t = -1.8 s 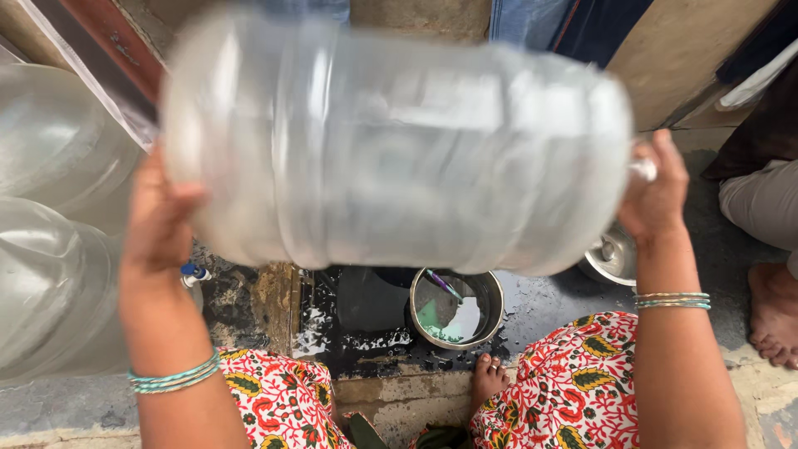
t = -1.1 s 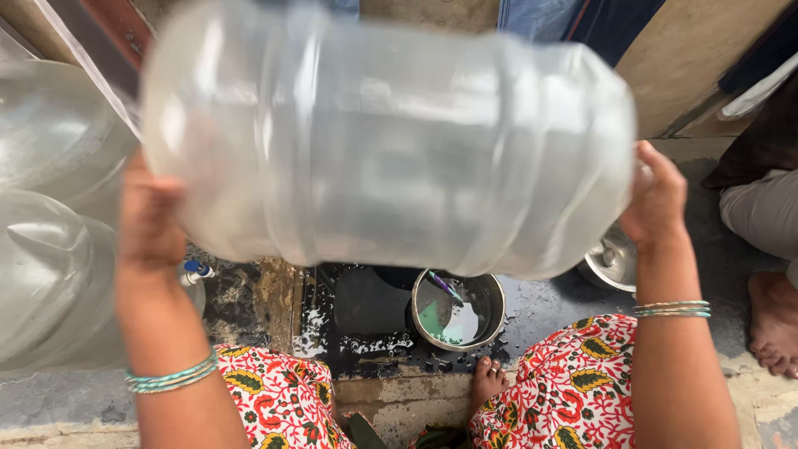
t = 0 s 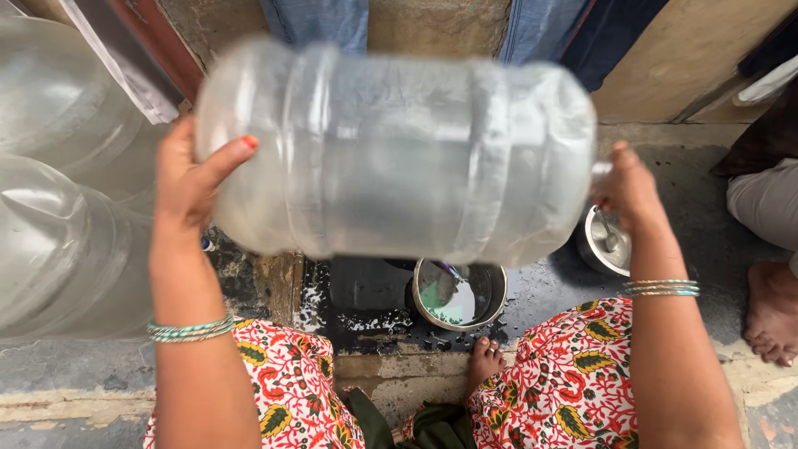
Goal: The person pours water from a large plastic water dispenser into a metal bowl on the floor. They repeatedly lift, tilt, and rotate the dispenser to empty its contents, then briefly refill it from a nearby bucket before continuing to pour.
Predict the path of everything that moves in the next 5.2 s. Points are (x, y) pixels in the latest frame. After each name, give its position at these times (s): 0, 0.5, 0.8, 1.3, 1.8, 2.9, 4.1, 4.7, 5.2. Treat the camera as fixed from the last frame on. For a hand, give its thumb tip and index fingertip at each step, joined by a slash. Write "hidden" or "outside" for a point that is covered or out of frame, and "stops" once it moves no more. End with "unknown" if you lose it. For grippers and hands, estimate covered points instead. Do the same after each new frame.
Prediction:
large clear plastic water jug: (397, 155) (406, 158) (402, 138) (401, 154) (376, 109) (422, 181) (419, 166) (420, 170) (421, 177)
left hand: (248, 147)/(227, 107) (272, 144)/(252, 123) (248, 145)/(233, 119) (271, 141)/(239, 124) (54, 130)/(128, 87) (300, 141)/(256, 110) (393, 161)/(367, 114) (286, 127)/(287, 136) (267, 124)/(269, 141)
right hand: (623, 144)/(594, 170) (624, 138)/(591, 162) (669, 127)/(633, 139) (624, 142)/(597, 164) (685, 136)/(644, 116) (602, 165)/(591, 176) (597, 169)/(587, 176) (607, 176)/(594, 183) (608, 183)/(597, 200)

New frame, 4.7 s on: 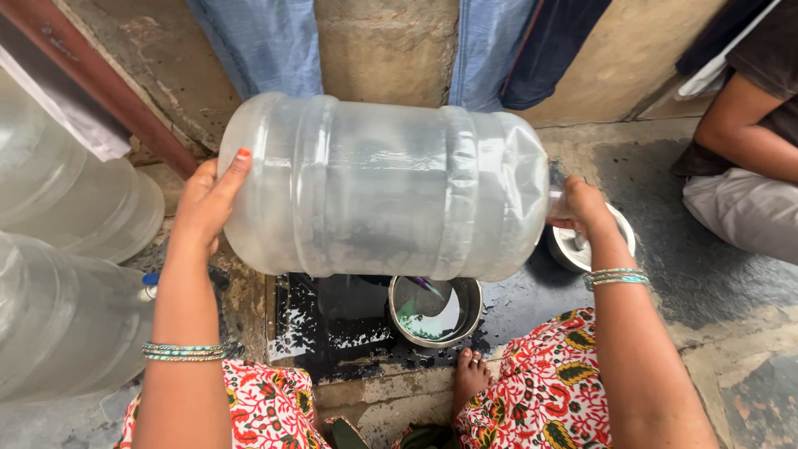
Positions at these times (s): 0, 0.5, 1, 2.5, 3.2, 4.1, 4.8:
large clear plastic water jug: (387, 187) (388, 195) (385, 216) (361, 170) (353, 177) (358, 203) (374, 199)
left hand: (243, 157)/(245, 164) (221, 155)/(228, 171) (224, 164)/(227, 195) (214, 155)/(187, 136) (203, 167)/(185, 148) (228, 177)/(212, 179) (251, 175)/(224, 170)
right hand: (567, 178)/(556, 185) (570, 185)/(562, 201) (565, 193)/(555, 210) (572, 158)/(555, 169) (564, 149)/(544, 168) (565, 164)/(554, 191) (551, 170)/(549, 160)

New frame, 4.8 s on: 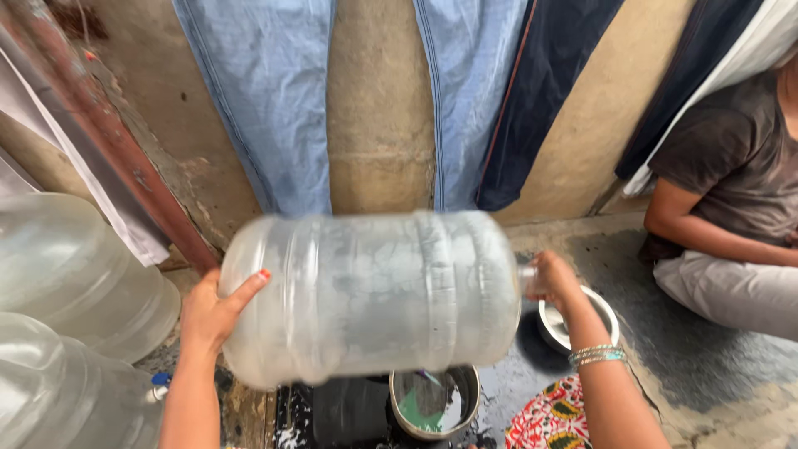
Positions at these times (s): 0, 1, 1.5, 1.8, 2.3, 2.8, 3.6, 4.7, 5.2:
large clear plastic water jug: (372, 297) (377, 277) (367, 277) (363, 244) (369, 293) (379, 288) (385, 296) stops
left hand: (264, 279)/(240, 276) (249, 273)/(227, 255) (206, 275)/(222, 259) (190, 299)/(191, 254) (243, 285)/(232, 275) (255, 286)/(241, 275) (270, 290)/(258, 283) (279, 281)/(252, 280) (276, 279)/(249, 283)
right hand: (529, 264)/(528, 256) (554, 240)/(542, 249) (541, 245)/(530, 259) (571, 231)/(551, 229) (538, 250)/(531, 270) (547, 252)/(536, 267) (543, 258)/(543, 273) (574, 217)/(536, 221) (579, 218)/(543, 220)

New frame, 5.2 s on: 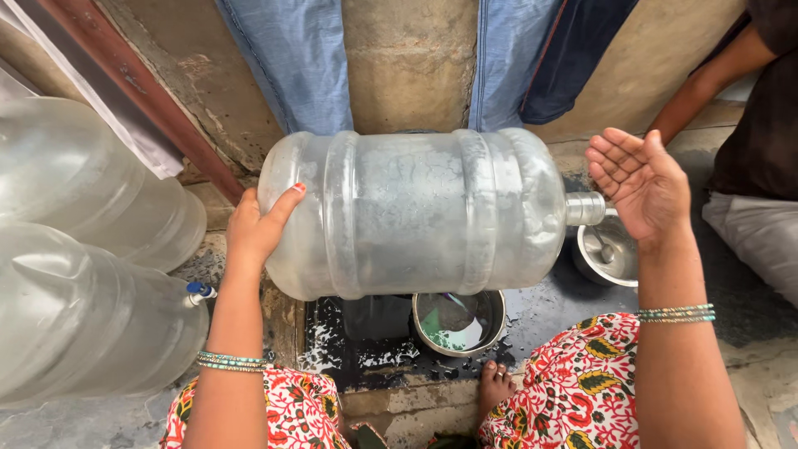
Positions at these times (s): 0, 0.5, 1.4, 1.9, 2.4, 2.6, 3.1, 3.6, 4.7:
right hand: (661, 131)/(611, 133) (663, 129)/(612, 136) (620, 150)/(600, 158) (585, 182)/(591, 180) (583, 183)/(598, 182) (580, 188)/(604, 190) (590, 176)/(604, 188) (583, 183)/(580, 201) (581, 186)/(578, 217)

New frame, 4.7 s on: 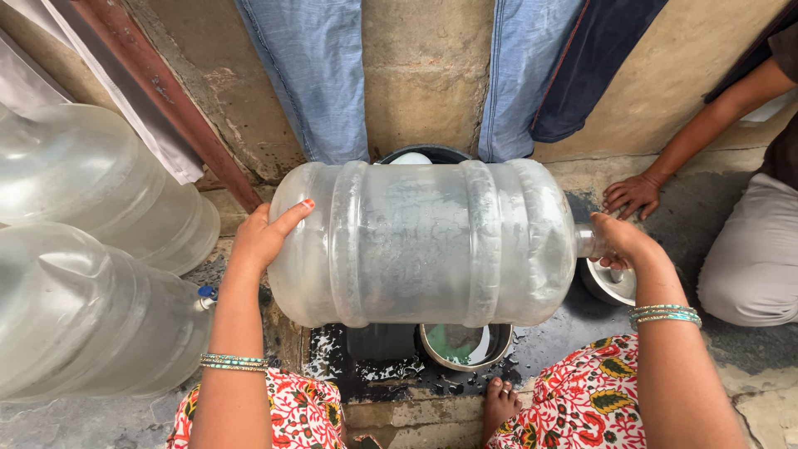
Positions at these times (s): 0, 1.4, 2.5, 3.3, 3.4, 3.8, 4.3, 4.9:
large clear plastic water jug: (421, 243) (419, 253) (409, 178) (392, 161) (389, 162) (409, 215) (411, 248) (392, 182)
left hand: (306, 207)/(285, 209) (289, 193)/(292, 215) (283, 211)/(242, 156) (251, 217)/(215, 164) (259, 202)/(227, 160) (286, 204)/(271, 191) (290, 214)/(264, 221) (263, 201)/(233, 160)
right hand: (591, 215)/(587, 245) (582, 220)/(581, 246) (625, 181)/(603, 182) (644, 180)/(614, 175) (644, 179)/(611, 172) (610, 188)/(592, 203) (598, 202)/(586, 230) (618, 179)/(597, 188)

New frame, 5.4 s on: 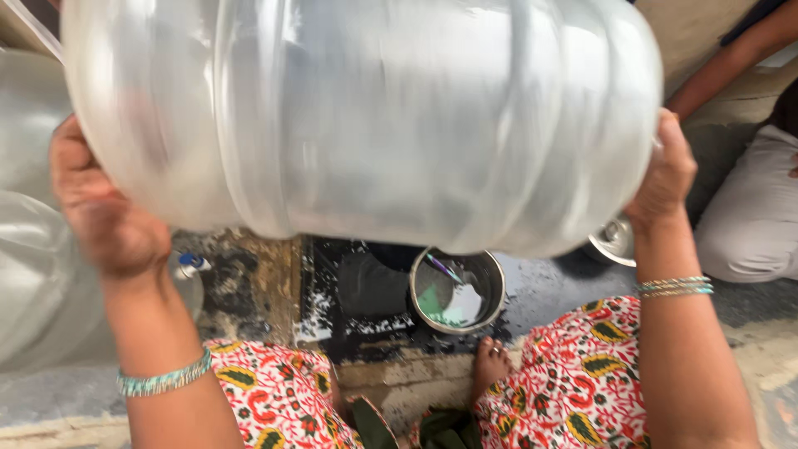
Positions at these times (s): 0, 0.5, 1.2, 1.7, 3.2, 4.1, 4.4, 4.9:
large clear plastic water jug: (368, 110) (385, 184) (398, 169) (405, 160) (423, 181) (426, 196) (424, 198) (414, 198)
left hand: (145, 184)/(135, 124) (245, 168)/(229, 156) (269, 159)/(240, 153) (278, 159)/(246, 152) (301, 171)/(267, 162) (292, 164)/(284, 171) (294, 172)/(279, 167) (291, 166)/(273, 172)
right hand: (656, 124)/(633, 130) (592, 141)/(576, 169) (593, 145)/(583, 156) (603, 139)/(593, 149) (608, 156)/(600, 162) (607, 178)/(601, 190) (599, 181)/(594, 189) (595, 178)/(591, 195)

